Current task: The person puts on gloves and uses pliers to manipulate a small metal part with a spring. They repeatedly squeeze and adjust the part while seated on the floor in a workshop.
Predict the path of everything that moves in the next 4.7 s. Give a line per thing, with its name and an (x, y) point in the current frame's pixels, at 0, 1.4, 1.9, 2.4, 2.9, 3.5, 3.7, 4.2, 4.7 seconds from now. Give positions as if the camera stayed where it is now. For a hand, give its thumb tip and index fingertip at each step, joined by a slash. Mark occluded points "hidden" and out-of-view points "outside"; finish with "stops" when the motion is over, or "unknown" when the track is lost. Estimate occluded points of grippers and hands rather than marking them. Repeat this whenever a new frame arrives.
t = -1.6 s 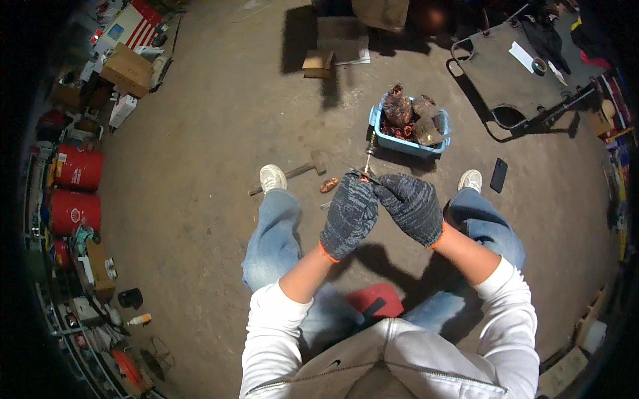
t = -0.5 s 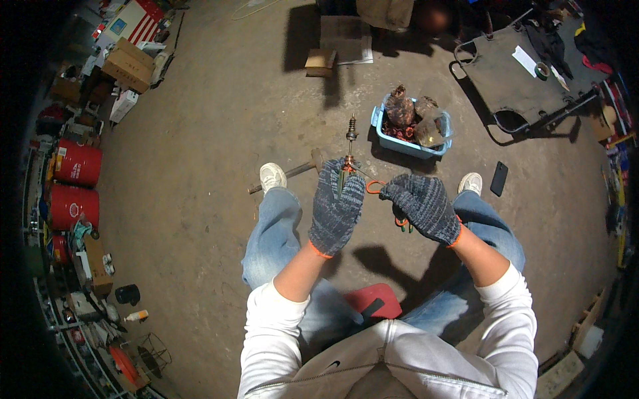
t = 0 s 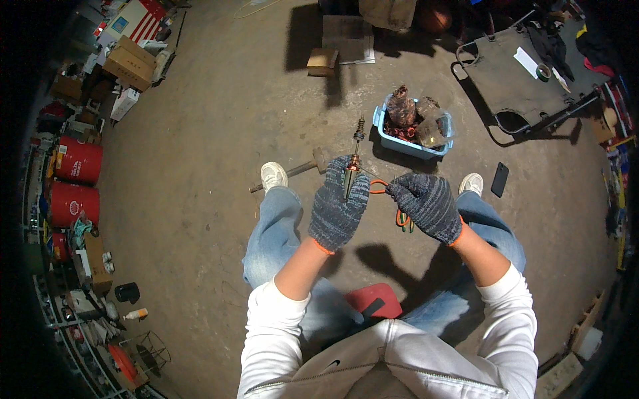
small motor armature with copper windings and worm shaft: (354, 163) (352, 164) (354, 170) (352, 170) (356, 169) (362, 175) (362, 176) (357, 176) (366, 171)
green-handled screwdriver: (379, 181) (381, 181) (379, 188) (375, 189) (384, 183) (392, 185) (392, 186) (378, 191) (379, 195)
left hand: (362, 181)/(351, 161) (361, 189)/(366, 179) (361, 201)/(363, 194) (361, 199)/(359, 196) (363, 193)/(363, 189) (363, 202)/(368, 190) (359, 209)/(366, 194) (364, 201)/(368, 187) (364, 193)/(362, 172)
right hand: (395, 193)/(394, 189) (400, 196)/(396, 192) (396, 210)/(388, 208) (392, 215)/(384, 205) (401, 204)/(388, 200) (414, 200)/(403, 194) (410, 200)/(405, 191) (396, 215)/(386, 205) (399, 217)/(385, 208)

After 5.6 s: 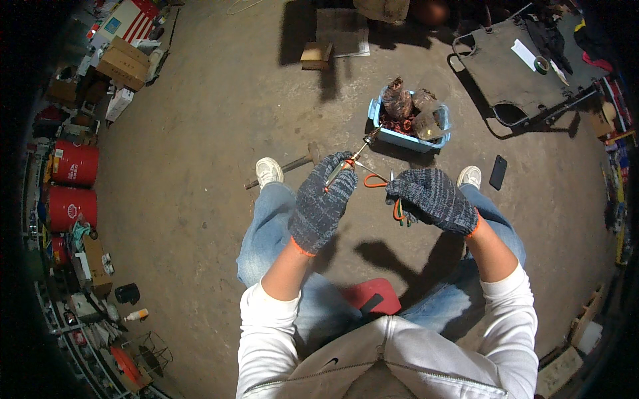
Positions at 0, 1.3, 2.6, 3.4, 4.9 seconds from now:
small motor armature with copper windings and worm shaft: (351, 161) (352, 166) (350, 167) (340, 160) (340, 174)
green-handled screwdriver: (381, 178) (376, 182) (377, 182) (379, 178) (369, 197)
left hand: (351, 179)/(348, 161) (350, 186)/(344, 165) (348, 186)/(343, 165) (321, 170)/(345, 161) (349, 204)/(351, 191)
right hand: (403, 203)/(390, 192) (388, 198)/(392, 196) (397, 203)/(389, 191) (400, 196)/(386, 181) (385, 219)/(371, 208)

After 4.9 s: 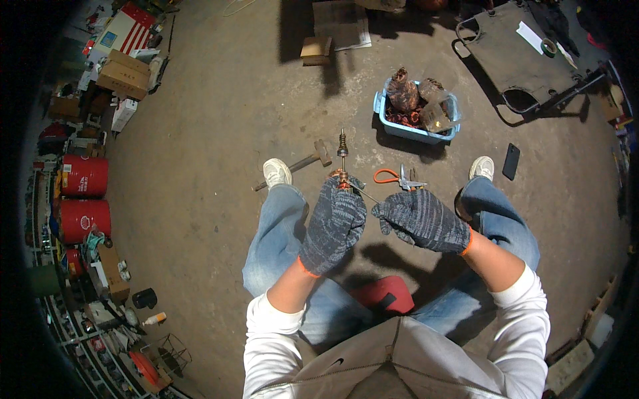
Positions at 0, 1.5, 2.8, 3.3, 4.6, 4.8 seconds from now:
small motor armature with copper windings and worm shaft: (343, 178) (348, 188) (345, 188) (349, 185) (348, 200) (348, 203)
green-handled screwdriver: (374, 201) (375, 199) (386, 200) (388, 198) (380, 210) (380, 208)
left hand: (354, 208)/(356, 195) (347, 211)/(355, 205) (340, 203)/(351, 197) (347, 230)/(351, 213) stops
right hand: (392, 224)/(376, 213) (392, 212)/(403, 210) (409, 217)/(394, 210) (405, 210)/(399, 208) (398, 219)/(396, 210) (396, 214)/(395, 208)

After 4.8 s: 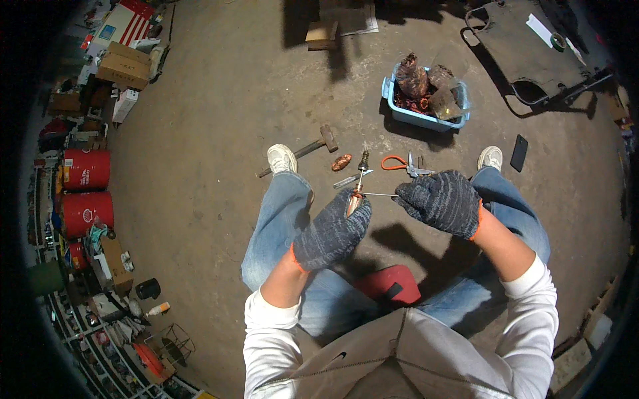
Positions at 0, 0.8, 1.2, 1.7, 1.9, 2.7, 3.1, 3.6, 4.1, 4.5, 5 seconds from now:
small motor armature with copper windings and worm shaft: (357, 190) (357, 181) (356, 182) (359, 189) (350, 176) (310, 160) (312, 170) (323, 149) (356, 140) (364, 150) (342, 151)
green-handled screwdriver: (391, 196) (397, 190) (397, 190) (396, 197) (397, 183) (374, 208) stops
orange-handled scissors: (410, 171) (410, 171) (410, 171) (410, 171) (410, 171) (410, 172) (407, 174) (402, 157) (388, 157) (397, 158) (473, 149)
left hand: (357, 215)/(360, 205) (357, 205)/(361, 196) (356, 219)/(363, 198) (353, 221)/(363, 208) (330, 186)/(337, 181) (318, 177)/(322, 177) (322, 191)/(325, 187) (339, 154)/(343, 155) (374, 148)/(378, 151) (385, 164)/(385, 156) (367, 170)/(366, 156)
right hand: (407, 202)/(406, 196) (410, 199)/(414, 191) (410, 200)/(415, 191) (413, 205)/(413, 198) (410, 189)/(407, 182) (413, 189)/(416, 189) (422, 185)/(424, 187) (427, 159)/(421, 152) (426, 162)/(423, 156) (411, 155)/(391, 152) (454, 132)/(439, 137)

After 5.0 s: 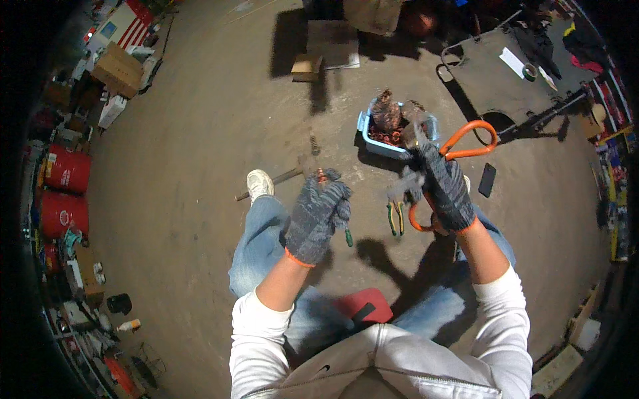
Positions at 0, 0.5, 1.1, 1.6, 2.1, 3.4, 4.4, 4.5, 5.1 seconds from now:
small motor armature with copper windings and worm shaft: (321, 175) (346, 193) (346, 194) (346, 197) (347, 195) (343, 202) (338, 195) (338, 194) (342, 205)
orange-handled scissors: (435, 172) (400, 201) (398, 202) (392, 208) (390, 203) (388, 212) (387, 202) (388, 203) (384, 212)
left hand: (342, 191)/(341, 180) (352, 225)/(361, 195) (350, 230)/(357, 217) (351, 226)/(357, 208) (359, 224)/(365, 209) (350, 233)/(353, 220) (344, 231)/(350, 218) (342, 228)/(349, 215) (330, 220)/(341, 211)
right hand: (419, 157)/(406, 163) (388, 227)/(387, 220) (392, 231)/(378, 213) (378, 227)/(383, 221) (375, 220)/(373, 217) (382, 232)/(362, 221) (384, 220)/(363, 212) (384, 218)/(361, 211) (385, 227)/(373, 214)

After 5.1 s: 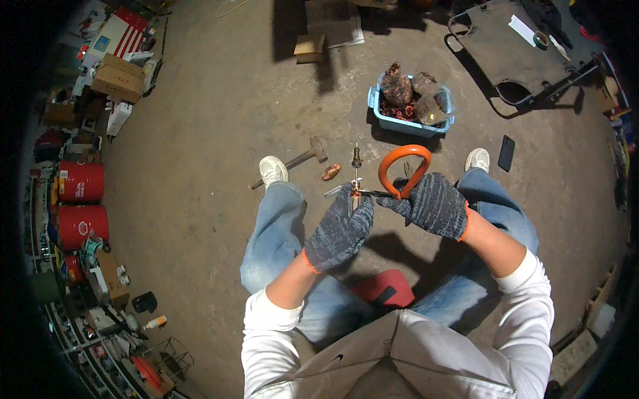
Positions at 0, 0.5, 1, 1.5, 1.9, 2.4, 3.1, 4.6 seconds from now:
small motor armature with copper windings and worm shaft: (355, 188) (358, 191) (357, 192) (357, 191) (352, 185) (355, 182) (349, 174) (355, 184)
left hand: (344, 204)/(355, 194) (364, 220)/(363, 205) (365, 217)/(363, 199) (365, 221)/(371, 207) (362, 214)/(361, 194) (366, 218)/(370, 202) (361, 218)/(362, 194) (361, 209)/(356, 191)
right hand: (401, 209)/(388, 196) (396, 222)/(393, 216) (393, 218)/(386, 215) (393, 220)/(383, 211) (399, 212)/(378, 202) (390, 210)/(380, 203) (381, 204)/(393, 210) (397, 211)/(376, 202)

